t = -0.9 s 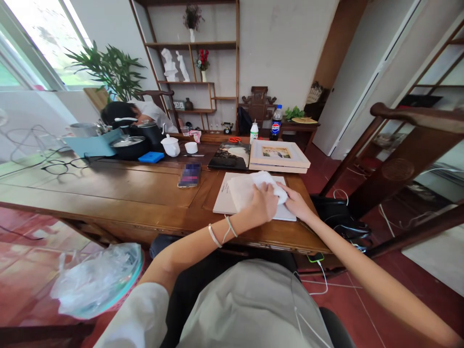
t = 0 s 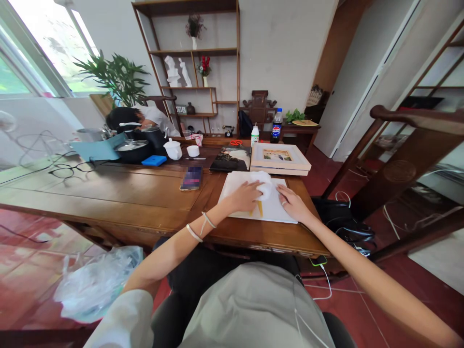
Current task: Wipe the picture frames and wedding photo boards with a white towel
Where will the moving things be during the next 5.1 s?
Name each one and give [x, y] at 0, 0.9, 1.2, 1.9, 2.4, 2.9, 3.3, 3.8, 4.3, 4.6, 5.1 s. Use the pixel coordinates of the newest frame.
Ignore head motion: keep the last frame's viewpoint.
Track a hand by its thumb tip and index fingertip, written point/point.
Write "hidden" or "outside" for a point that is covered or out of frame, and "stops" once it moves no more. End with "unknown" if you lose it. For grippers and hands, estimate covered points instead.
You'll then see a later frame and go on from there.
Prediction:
white towel: [251, 186] [237, 184] [233, 199] [228, 180] [224, 205] [229, 179] [226, 209] [236, 180] [268, 179] [247, 182] [258, 206]
left hand: [256, 202]/[260, 200] [246, 198]/[250, 195] [244, 217]/[248, 215] [241, 192]/[239, 189] [240, 224]/[237, 225] [245, 189]/[239, 190] [245, 220]/[234, 221] [237, 182]/[240, 183] [277, 185]/[279, 185] [259, 191]/[262, 189] [275, 227]/[274, 225]

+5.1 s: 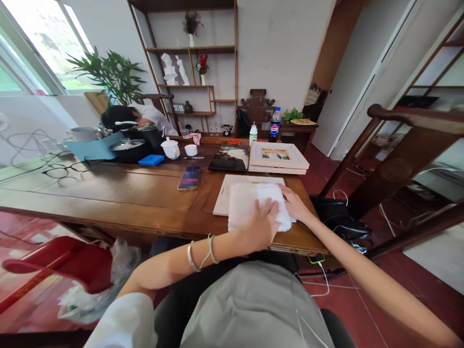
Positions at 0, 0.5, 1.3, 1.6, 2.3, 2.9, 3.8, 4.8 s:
white towel: [257, 205] [252, 184] [255, 188] [255, 192] [247, 184] [234, 191] [220, 196] [227, 183]
left hand: [274, 226]/[273, 223] [275, 197]/[269, 193] [277, 202]/[272, 198] [276, 212]/[271, 208] [255, 200]/[257, 197] [239, 206]/[244, 208] [230, 212]/[232, 212] [229, 194]/[230, 194]

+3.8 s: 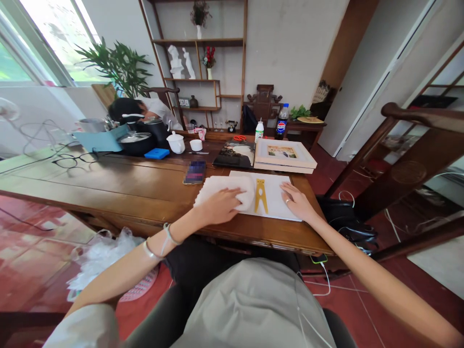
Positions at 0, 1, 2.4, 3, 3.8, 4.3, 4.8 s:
white towel: [225, 192] [233, 179] [260, 184] [260, 181] [265, 210] [258, 183] [251, 188]
left hand: [235, 208]/[237, 208] [234, 190]/[235, 191] [278, 201]/[274, 199] [281, 196]/[278, 193] [284, 234]/[283, 228] [271, 198]/[272, 196] [258, 203]/[264, 200]

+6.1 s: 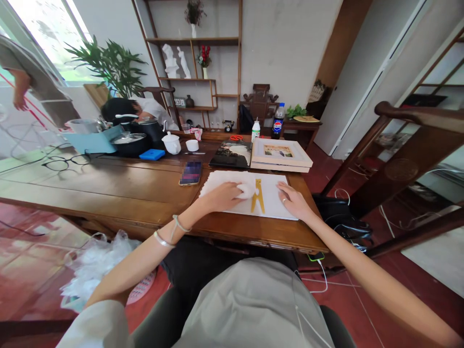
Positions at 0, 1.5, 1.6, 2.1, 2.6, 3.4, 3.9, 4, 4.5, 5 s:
white towel: [228, 187] [226, 183] [230, 176] [224, 192] [242, 172] [249, 172] [266, 173] [261, 179] [255, 180] [257, 203]
left hand: [242, 199]/[239, 201] [242, 197]/[236, 196] [241, 189]/[237, 188] [235, 203]/[230, 204] [250, 170]/[247, 170] [261, 171]/[260, 168] [282, 178]/[279, 176] [278, 184]/[276, 182] [272, 193]/[270, 190] [275, 225]/[273, 220]

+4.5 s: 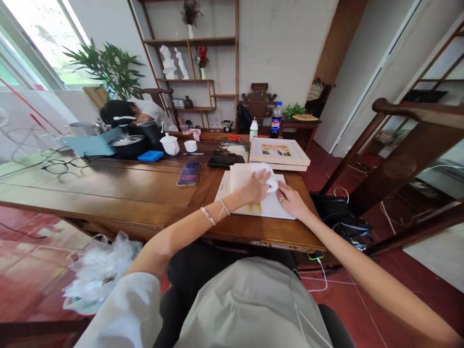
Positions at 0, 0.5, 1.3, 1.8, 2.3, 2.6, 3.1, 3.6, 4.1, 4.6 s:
white towel: [252, 180] [254, 203] [257, 207] [252, 180] [251, 201] [239, 177] [236, 205] [233, 184] [225, 192] [226, 185]
left hand: [269, 192]/[268, 189] [272, 224]/[270, 219] [279, 229]/[276, 223] [271, 193]/[267, 191] [262, 223]/[267, 220] [252, 190]/[252, 189] [248, 228]/[247, 228] [244, 198]/[245, 198] [233, 208]/[230, 211] [239, 202]/[238, 201]

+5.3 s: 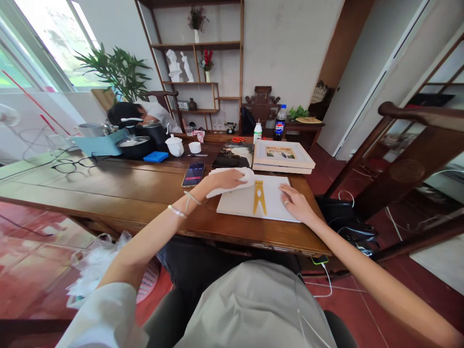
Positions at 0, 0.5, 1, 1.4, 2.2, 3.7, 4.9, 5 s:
white towel: [231, 180] [252, 173] [264, 175] [275, 177] [261, 204] [256, 180] [253, 197] [256, 205]
left hand: [247, 183]/[241, 184] [267, 173]/[264, 166] unknown

